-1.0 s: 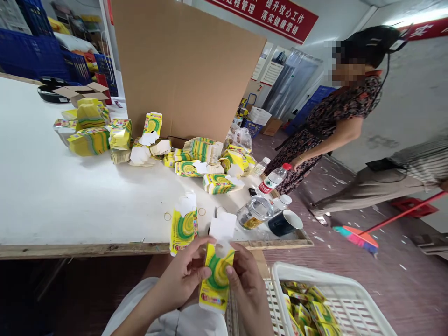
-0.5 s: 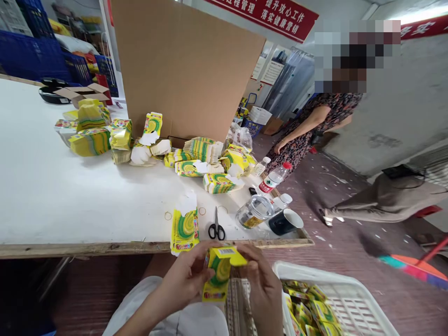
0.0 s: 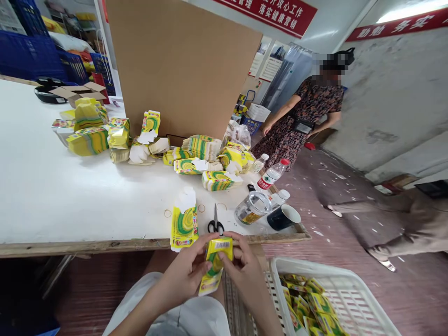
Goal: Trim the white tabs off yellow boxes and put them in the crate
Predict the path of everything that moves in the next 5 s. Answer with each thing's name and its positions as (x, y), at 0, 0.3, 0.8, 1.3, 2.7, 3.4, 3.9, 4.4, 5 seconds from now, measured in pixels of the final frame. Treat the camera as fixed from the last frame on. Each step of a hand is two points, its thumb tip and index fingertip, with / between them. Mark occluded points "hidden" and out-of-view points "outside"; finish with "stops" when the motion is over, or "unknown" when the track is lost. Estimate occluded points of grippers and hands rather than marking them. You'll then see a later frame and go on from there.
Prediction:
yellow carton with green swirl: (215, 264) (215, 268) (336, 296) hidden hidden hidden hidden hidden hidden
yellow carton with green swirl: hidden (185, 225) (186, 221) (193, 221) (203, 237) (208, 266) (207, 258) (209, 263) (211, 263)
left hand: (214, 261)/(220, 235) (215, 261)/(217, 231) (193, 236)/(192, 216) (184, 229)/(184, 209) (197, 231)/(192, 214) (207, 257)/(207, 227) (206, 250)/(210, 226) (211, 254)/(213, 229) (212, 258)/(215, 231)
right hand: (219, 250)/(222, 235) (220, 247)/(219, 232) (264, 252)/(269, 243) (201, 226)/(201, 228) (207, 242)/(207, 247) (226, 237)/(226, 227) (212, 243)/(215, 229) (213, 247)/(218, 232) (217, 250)/(222, 233)

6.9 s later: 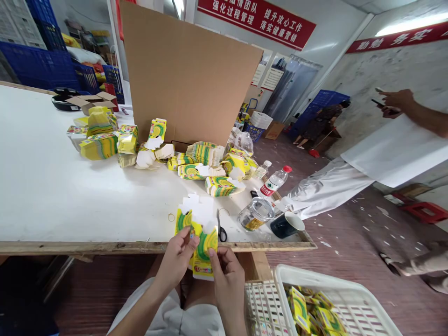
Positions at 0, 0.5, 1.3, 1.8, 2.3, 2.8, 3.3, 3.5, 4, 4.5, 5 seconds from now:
yellow carton with green swirl: (204, 247) (209, 274) (210, 264) (230, 265) (302, 310) stops
yellow carton with green swirl: hidden (187, 224) (187, 224) (187, 224) (193, 225) (207, 229) (203, 250) (208, 248) (212, 276) stops
left hand: (201, 236)/(200, 225) (209, 265)/(210, 235) (211, 257)/(213, 231) (209, 251)/(211, 232) (192, 240)/(192, 221) (190, 233)/(191, 216) (199, 239)/(207, 231) (203, 239)/(201, 224) (211, 268)/(215, 241) (211, 260)/(214, 239) (209, 262)/(214, 236)
right hand: (210, 250)/(209, 255) (224, 251)/(220, 252) (216, 253)/(219, 235) (250, 256)/(249, 248) (199, 230)/(199, 230) (215, 233)/(215, 230) (208, 255)/(207, 252) (213, 253)/(211, 257) (226, 252)/(222, 249) (241, 251)/(233, 238) (216, 256)/(220, 238)

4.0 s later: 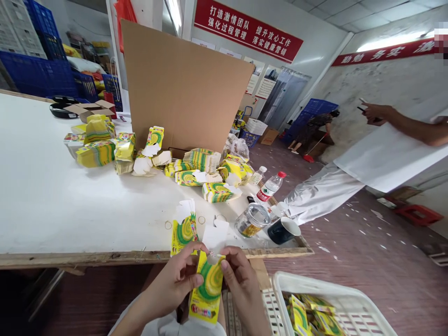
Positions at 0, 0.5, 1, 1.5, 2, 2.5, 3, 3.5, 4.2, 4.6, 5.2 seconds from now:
yellow carton with green swirl: (208, 283) (210, 278) (208, 280) (202, 274) (203, 275) (204, 280) (207, 279) (206, 278) (267, 271) hidden hidden
yellow carton with green swirl: hidden hidden hidden hidden hidden hidden hidden (187, 228) (187, 232) (189, 232) (201, 236)
left hand: (208, 276)/(211, 248) (208, 268)/(211, 246) (205, 270)/(210, 243) (203, 265)/(209, 242) (205, 265)/(210, 242) (205, 270)/(210, 244) (209, 267)/(211, 239) (205, 265)/(205, 239) (196, 250)/(200, 236) (193, 251)/(198, 236) (182, 233)/(179, 216)
right hand: (222, 260)/(219, 256) (237, 258)/(230, 244) (213, 264)/(217, 245) (208, 258)/(213, 245) (209, 259)/(213, 244) (212, 264)/(216, 250) (213, 261)/(217, 245) (220, 257)/(219, 240) (281, 263)/(283, 256) (216, 245)/(214, 241) (210, 238)/(210, 235)

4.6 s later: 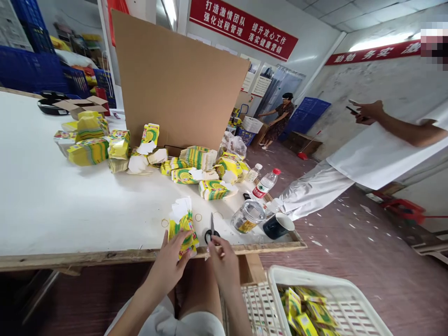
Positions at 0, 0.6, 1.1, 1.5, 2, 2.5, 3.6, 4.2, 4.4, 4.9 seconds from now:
yellow carton with green swirl: (186, 230) (197, 233) (188, 251) (198, 253) (205, 279) (203, 270) hidden hidden hidden hidden
yellow carton with green swirl: hidden hidden hidden hidden (182, 229) (182, 229) (186, 231) (196, 227) (199, 232) (187, 249)
left hand: (189, 248)/(194, 233) (178, 230)/(175, 214) (186, 239)/(195, 232) (194, 249)/(188, 222) (203, 275)/(203, 236) (203, 264)/(208, 238) (186, 244)/(188, 226) (186, 240)/(189, 221) (182, 233)/(183, 217) (182, 244)/(193, 231)
right hand: (212, 241)/(211, 238) (207, 235)/(206, 232) (197, 254)/(197, 248) (203, 254)/(212, 236) (220, 255)/(220, 239) (208, 257)/(210, 242) (238, 250)/(239, 246) (208, 230)/(206, 234) (210, 234)/(210, 230) (198, 248)/(199, 242)

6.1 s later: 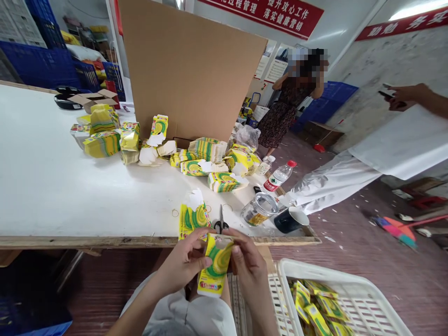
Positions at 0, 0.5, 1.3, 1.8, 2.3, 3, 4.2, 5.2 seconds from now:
yellow carton with green swirl: (215, 264) (215, 263) (309, 264) hidden hidden hidden hidden hidden
yellow carton with green swirl: (197, 217) (197, 217) (198, 221) (202, 219) (204, 241) (214, 250) (212, 262) (387, 311)
left hand: (215, 258)/(215, 229) (214, 258)/(218, 230) (204, 241)/(207, 224) (192, 234)/(197, 222) (199, 230)/(213, 227) (210, 246)/(210, 221) (212, 255)/(217, 231) (200, 235)/(202, 216)
right hand: (235, 244)/(230, 229) (219, 250)/(221, 235) (325, 270)/(341, 273) (211, 221)/(217, 216) (214, 245)/(213, 242) (221, 247)/(229, 227) (217, 248)/(222, 234) (361, 301)/(315, 275)

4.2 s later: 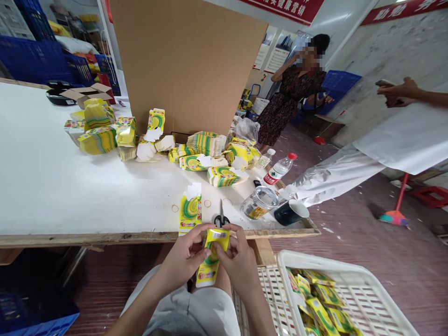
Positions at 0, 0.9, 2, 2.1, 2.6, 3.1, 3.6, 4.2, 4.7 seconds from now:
yellow carton with green swirl: (212, 257) (387, 301) hidden hidden hidden hidden hidden hidden hidden
yellow carton with green swirl: (190, 209) (191, 211) (200, 231) (200, 233) (203, 238) (210, 240) (212, 249) (216, 262) (211, 257)
left hand: (213, 250)/(217, 226) (200, 230)/(202, 212) (197, 229)/(209, 220) (200, 230)/(212, 223) (202, 226)/(206, 221) (210, 234)/(206, 220) (210, 239)/(211, 219) (214, 253)/(214, 220) (213, 246)/(219, 225)
right hand: (217, 242)/(222, 228) (361, 291)/(315, 266) (209, 240)/(211, 234) (210, 241)/(211, 235) (208, 244)/(209, 250) (216, 239)/(217, 238) (224, 241)/(227, 223) (232, 238)/(234, 226) (219, 242)/(220, 229)

